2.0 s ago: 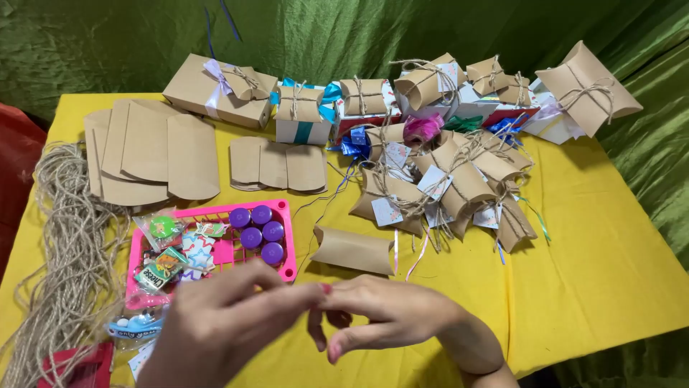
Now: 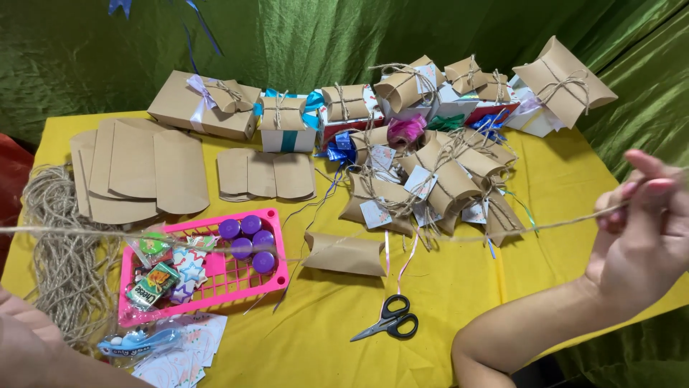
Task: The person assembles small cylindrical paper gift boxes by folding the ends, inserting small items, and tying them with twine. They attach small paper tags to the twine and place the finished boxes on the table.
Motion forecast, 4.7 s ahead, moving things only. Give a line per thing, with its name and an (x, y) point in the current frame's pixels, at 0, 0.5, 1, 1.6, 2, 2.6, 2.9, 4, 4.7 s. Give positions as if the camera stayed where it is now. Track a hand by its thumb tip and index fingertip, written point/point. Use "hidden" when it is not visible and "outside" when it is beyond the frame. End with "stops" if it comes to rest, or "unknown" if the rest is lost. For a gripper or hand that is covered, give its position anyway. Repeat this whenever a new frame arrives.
kraft paper pillow box: (344, 254) (344, 254) (344, 254) (340, 274) (343, 260) (344, 267) (333, 307) (341, 278) (357, 271)
length of jute twine: (344, 247) (343, 329) (345, 321) (324, 332) (323, 330) (324, 326) (356, 245) (426, 249) (418, 249)
left hand: outside/(12, 222) (363, 183)/(357, 146) (388, 183)/(391, 170) (399, 227)/(405, 218) (378, 229)/(385, 225) (372, 230)/(380, 227) (381, 212)/(389, 204) (437, 193)/(443, 188) (391, 203)/(402, 201)
right hand: (659, 176)/(631, 159) (419, 195)/(407, 196) (397, 199)/(391, 191) (340, 256)/(332, 241) (351, 279)/(344, 235) (354, 291)/(349, 245) (353, 328)/(329, 277) (355, 297)/(334, 254) (394, 279)/(399, 239)

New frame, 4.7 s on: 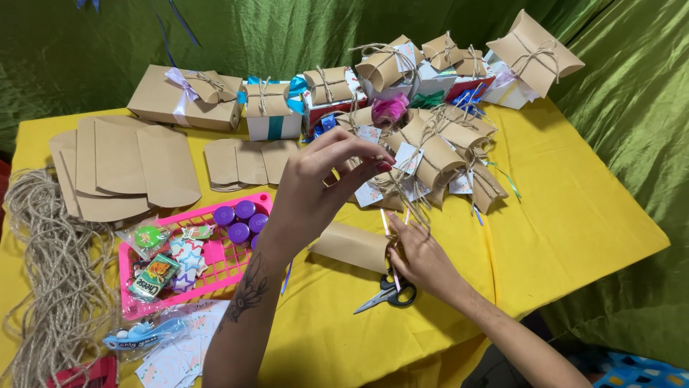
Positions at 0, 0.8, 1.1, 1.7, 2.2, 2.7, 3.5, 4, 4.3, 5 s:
kraft paper pillow box: (351, 247) (344, 247) (347, 240) (339, 248) (341, 238) (352, 233) (352, 233) (352, 233) (352, 233) (346, 252)
length of jute twine: (407, 205) (388, 212) (376, 207) (395, 214) (382, 179) (352, 200) (351, 172) (350, 223) (352, 225) (350, 245)
left hand: (379, 165)/(389, 161) (342, 171)/(353, 167) (346, 200)/(357, 192) (372, 202)/(392, 205) (381, 150)/(385, 138) (337, 124)/(342, 134) (327, 154)/(327, 161) (208, 204)/(198, 201) (310, 224)/(320, 204) (303, 227)/(318, 221)
right hand: (387, 252)/(388, 212) (362, 275)/(391, 218) (371, 253)/(387, 201) (322, 256)/(318, 213) (335, 250)/(341, 237) (379, 190)/(364, 162) (378, 175)/(362, 175) (459, 236)/(466, 251) (414, 236)/(417, 222) (368, 282)/(378, 289)

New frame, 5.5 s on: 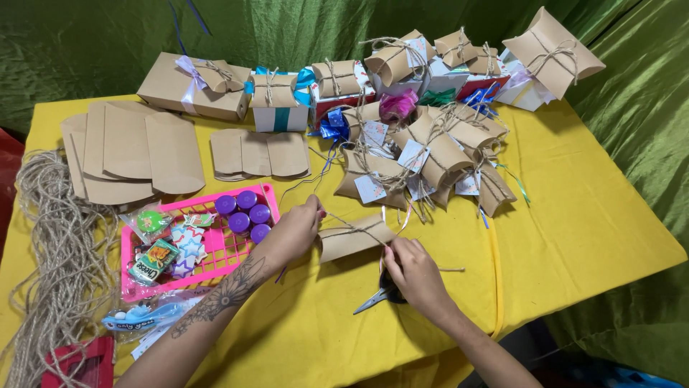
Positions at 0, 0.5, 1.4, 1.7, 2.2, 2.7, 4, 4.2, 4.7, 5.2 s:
kraft paper pillow box: (355, 238) (358, 223) (343, 229) stops
length of jute twine: (354, 228) (349, 218) (340, 224) (339, 222) (335, 212) (341, 196) (351, 201) (347, 200) stops
small white paper gift tag: hidden hidden hidden hidden (200, 313) (327, 259) (389, 112) (388, 112) (382, 119) (384, 122)
left hand: (320, 215)/(317, 218) (319, 210)/(318, 214) (285, 197)/(275, 193) (305, 199)/(300, 196) (304, 196)/(296, 190) (338, 167)/(345, 159) (359, 166)/(363, 164) (362, 156)/(372, 159) (367, 167)/(364, 159) (360, 155)/(380, 153)
right hand: (385, 250)/(392, 260) (370, 256)/(374, 260) (364, 265)/(377, 228) (233, 338)/(226, 314) (206, 324)/(203, 308) (331, 253)/(321, 258) (379, 158)/(391, 101) (380, 162)/(390, 103) (378, 163)/(382, 111) (381, 171)/(385, 114)

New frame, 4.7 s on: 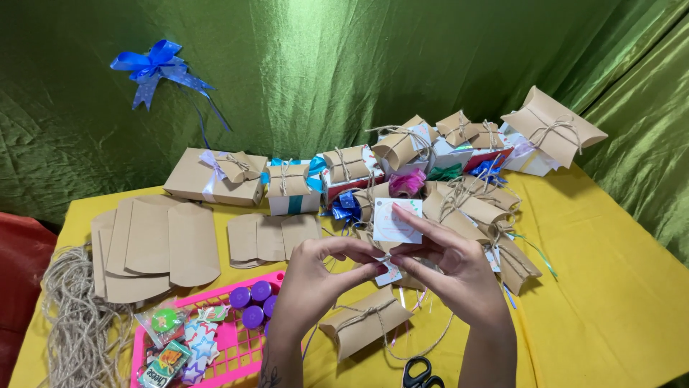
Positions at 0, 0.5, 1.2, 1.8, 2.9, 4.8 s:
length of jute twine: (368, 309) (365, 311) (366, 312) (362, 310) (362, 310) (360, 323)
small white paper gift tag: (397, 220) (399, 224) (402, 222) (410, 261) (403, 264) (351, 303)
left hand: (385, 268)/(382, 260) (378, 261)/(397, 253) (393, 269)/(385, 251) (385, 252)/(388, 247) (388, 261)/(387, 256) (362, 293)/(360, 272)
right hand: (396, 263)/(397, 212) (400, 274)/(400, 217) (401, 269)/(402, 212) (415, 264)/(408, 253) (396, 263)/(395, 246) outside

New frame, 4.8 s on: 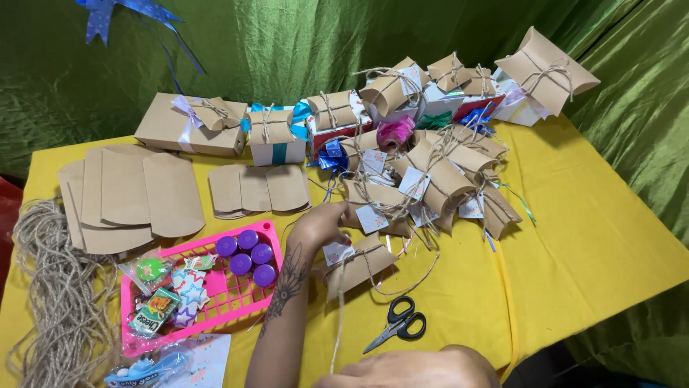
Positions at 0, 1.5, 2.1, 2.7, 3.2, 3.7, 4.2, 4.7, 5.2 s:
length of jute twine: (347, 269) (360, 250) (362, 254) (365, 252) (365, 244) (359, 244) (363, 251) (361, 253) (369, 252)
small white paper gift tag: (338, 252) (354, 243) (353, 243) (360, 245) (366, 245) (355, 241) stops
left hand: (349, 242)/(347, 223) (344, 239)/(351, 248) (349, 245)/(352, 250) (351, 244)/(356, 244) (358, 251)/(363, 242) (353, 247)/(350, 238) (357, 254)/(360, 252) (359, 253)/(359, 247) (362, 259)/(357, 259)
right hand: outside (374, 252)/(374, 266) (380, 249)/(379, 265) (380, 244)/(370, 251) (382, 245)/(368, 241) (376, 246)/(367, 240) (375, 249)/(365, 248) (369, 256)/(364, 250) (374, 247)/(374, 241)

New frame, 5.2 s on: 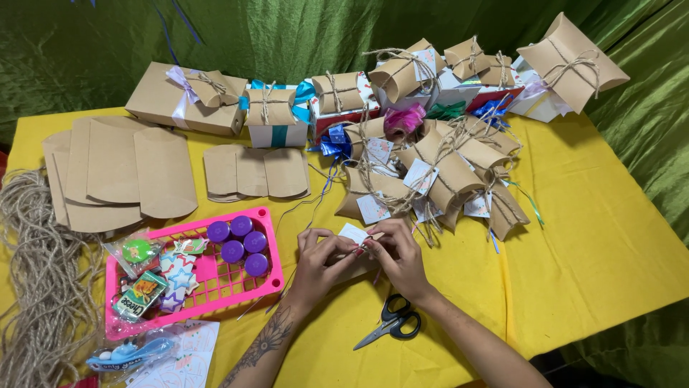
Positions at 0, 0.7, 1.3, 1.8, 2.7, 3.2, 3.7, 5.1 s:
kraft paper pillow box: (351, 264) (354, 259) (356, 262) (353, 256) (366, 254) (365, 263) (370, 265) (338, 251)
length of jute twine: (362, 246) (355, 240) (358, 246) (356, 250) (373, 258) (366, 254) (367, 259) (341, 248)
small white paper gift tag: (352, 235) (352, 235) (352, 235) (342, 245) (356, 260) (356, 259) (363, 271) (332, 266)
left hand: (355, 252)/(349, 252) (350, 245)/(343, 245) (353, 245)/(345, 247) (323, 230)/(321, 234) (338, 290)/(348, 286) (330, 244)/(335, 240) (340, 246)/(341, 246) (293, 244)/(301, 243)
right hand: (367, 241)/(368, 235) (369, 244)/(357, 239) (372, 243)/(363, 245) (397, 255)/(386, 254) (393, 233)/(385, 228) (392, 237)/(385, 230) (386, 232)/(380, 228) (369, 245)/(370, 240)

